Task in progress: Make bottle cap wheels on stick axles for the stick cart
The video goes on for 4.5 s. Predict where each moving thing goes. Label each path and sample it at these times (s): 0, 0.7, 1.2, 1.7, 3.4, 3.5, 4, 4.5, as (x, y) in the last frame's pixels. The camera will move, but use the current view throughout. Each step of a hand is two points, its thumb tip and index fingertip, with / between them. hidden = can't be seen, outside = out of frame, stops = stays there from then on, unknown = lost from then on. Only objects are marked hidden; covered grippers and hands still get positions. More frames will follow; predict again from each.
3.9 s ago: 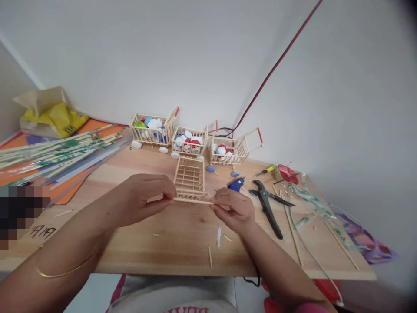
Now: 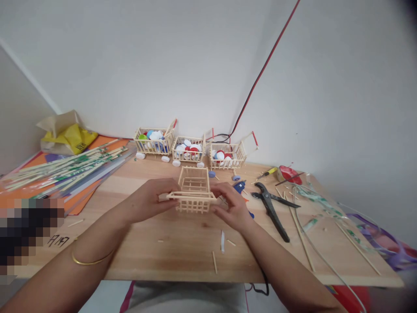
unfinished wooden stick cart: (194, 190) (188, 185) (188, 183) (192, 183) (186, 188) stops
left hand: (179, 201)/(180, 201) (167, 188)/(161, 186) (169, 190)/(162, 188) (182, 196)/(180, 198) (165, 170)/(160, 166) (166, 171)/(162, 167) (173, 175)/(173, 171) (178, 203)/(171, 161)
right hand: (211, 208)/(211, 190) (214, 198)/(218, 183) (214, 195)/(217, 181) (210, 199)/(210, 186) (202, 208)/(200, 186) (201, 209)/(200, 187) (203, 205)/(201, 185) (205, 206)/(204, 185)

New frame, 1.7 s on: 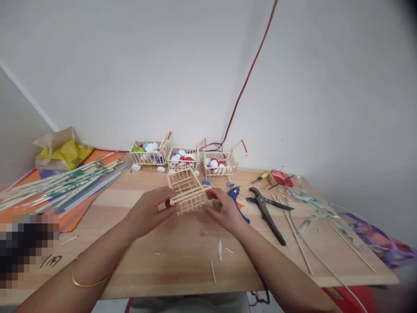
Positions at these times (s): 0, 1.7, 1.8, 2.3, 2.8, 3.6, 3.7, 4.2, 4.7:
unfinished wooden stick cart: (188, 191) (183, 196) (183, 197) (184, 197) (184, 197) (172, 186) (170, 184) (169, 183) (176, 185)
left hand: (178, 205)/(177, 207) (161, 181)/(156, 177) (162, 181)/(158, 177) (169, 185)/(169, 181) (175, 212)/(168, 171) (163, 198)/(163, 170) (162, 196)/(162, 169) (164, 193)/(161, 167) (155, 176)/(153, 168)
right hand: (206, 207)/(206, 193) (198, 216)/(197, 194) (198, 217)/(196, 195) (200, 214)/(197, 193) (202, 215)/(200, 193) (202, 214)/(199, 195) (202, 216)/(197, 199) (211, 207)/(210, 208) (210, 207)/(213, 209)

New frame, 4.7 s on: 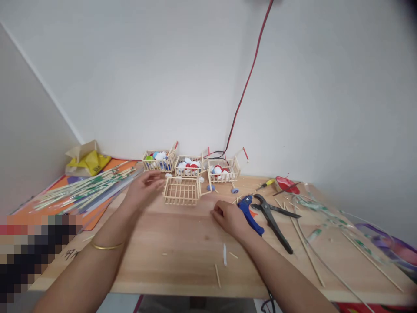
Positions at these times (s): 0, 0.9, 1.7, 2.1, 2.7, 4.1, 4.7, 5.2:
blue hot glue gun: (246, 208) (246, 208) (246, 208) (246, 208) (238, 202) (257, 206) (278, 198) (256, 206)
white bottle cap: hidden (160, 149) hidden hidden (165, 182) (243, 222) (232, 218) (201, 199)
left hand: (164, 182)/(162, 174) (164, 153)/(164, 152) (163, 177)/(166, 176) (172, 186)/(178, 182) (167, 186)/(168, 182) (248, 229)/(251, 223) (230, 224)/(239, 218) (197, 203)/(205, 192)
right hand: (215, 212)/(218, 215) (215, 213)/(218, 215) (216, 214)/(218, 215) (215, 214)/(217, 215) (237, 201)/(238, 203) (253, 218)/(250, 216) (268, 206)/(267, 204) (246, 218)/(242, 211)

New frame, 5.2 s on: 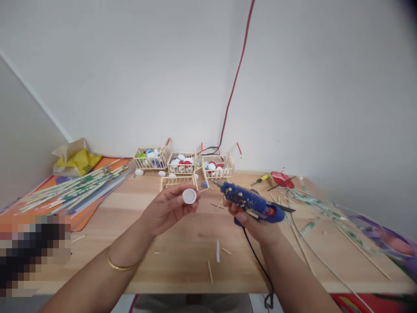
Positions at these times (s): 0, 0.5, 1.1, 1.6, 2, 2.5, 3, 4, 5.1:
blue hot glue gun: (249, 202) (228, 218) (221, 219) (219, 219) (218, 219) (218, 218) stops
left hand: (185, 200)/(194, 189) (184, 191)/(197, 191) (188, 194)/(197, 192) (189, 195)/(197, 193) (190, 195)/(197, 192) (190, 195)/(197, 191) (190, 195)/(197, 192) (190, 197)/(197, 192) (193, 195)/(198, 193)
right hand: (235, 214)/(231, 208) (212, 222)/(217, 223) (213, 222)/(217, 223) (212, 224)/(217, 224) stops

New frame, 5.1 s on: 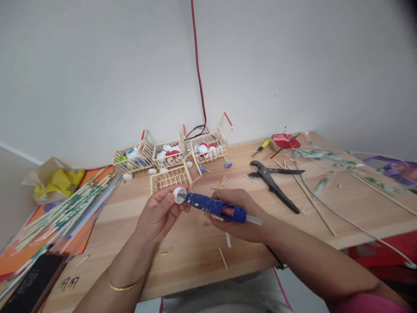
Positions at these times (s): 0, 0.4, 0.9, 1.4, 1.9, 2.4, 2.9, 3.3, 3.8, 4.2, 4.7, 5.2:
blue hot glue gun: (215, 207) (215, 208) (215, 207) (215, 207) (215, 208) (214, 205) (213, 195) (213, 192) (209, 184) (207, 184) (210, 189) (219, 198)
white bottle cap: (180, 195) (179, 196) (180, 195) (179, 195) (180, 195) (178, 194) (177, 191) (175, 191) (172, 187) (171, 186) (172, 187) (174, 189)
left hand: (177, 195)/(187, 188) (176, 196)/(184, 189) (176, 195)/(186, 189) (176, 195)/(185, 189) (176, 196)/(185, 188) (176, 196)/(183, 186) (175, 191)/(182, 184) (174, 191)/(181, 186) (170, 186)/(176, 186) (169, 186)/(175, 187) (168, 186)/(178, 181) (167, 186)/(181, 184)
right hand: (215, 218)/(217, 216) (214, 219)/(216, 217) (213, 218)/(216, 217) (212, 217)/(217, 217) (210, 216)/(217, 219) (208, 216)/(213, 216) (213, 229)/(210, 216) (236, 170)/(207, 204) (223, 214)/(203, 196) (221, 215)/(200, 196) (214, 207)/(204, 205) (206, 221)/(212, 207)

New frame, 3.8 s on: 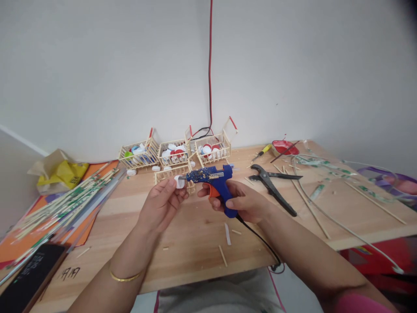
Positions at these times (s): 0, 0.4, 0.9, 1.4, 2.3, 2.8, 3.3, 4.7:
blue hot glue gun: (216, 181) (214, 180) (216, 185) (223, 195) (218, 198) (199, 237) (199, 235) (203, 226)
white bottle cap: (180, 182) (179, 181) (180, 182) (181, 184) (113, 171) hidden hidden hidden
white bottle cap: hidden hidden hidden hidden hidden hidden (142, 144) (161, 219)
left hand: (178, 180)/(183, 181) (178, 180)/(182, 183) (177, 181)/(185, 177) (176, 181)/(188, 180) (110, 172)/(109, 166) (133, 149)/(132, 150) (141, 149)/(142, 142) (159, 225)/(170, 212)
right hand: (229, 208)/(209, 192) (227, 210)/(206, 191) (220, 202)/(209, 201) (212, 215)/(217, 203) (210, 224)/(216, 207) (213, 248)/(202, 233) (212, 248)/(201, 232) (214, 240)/(206, 226)

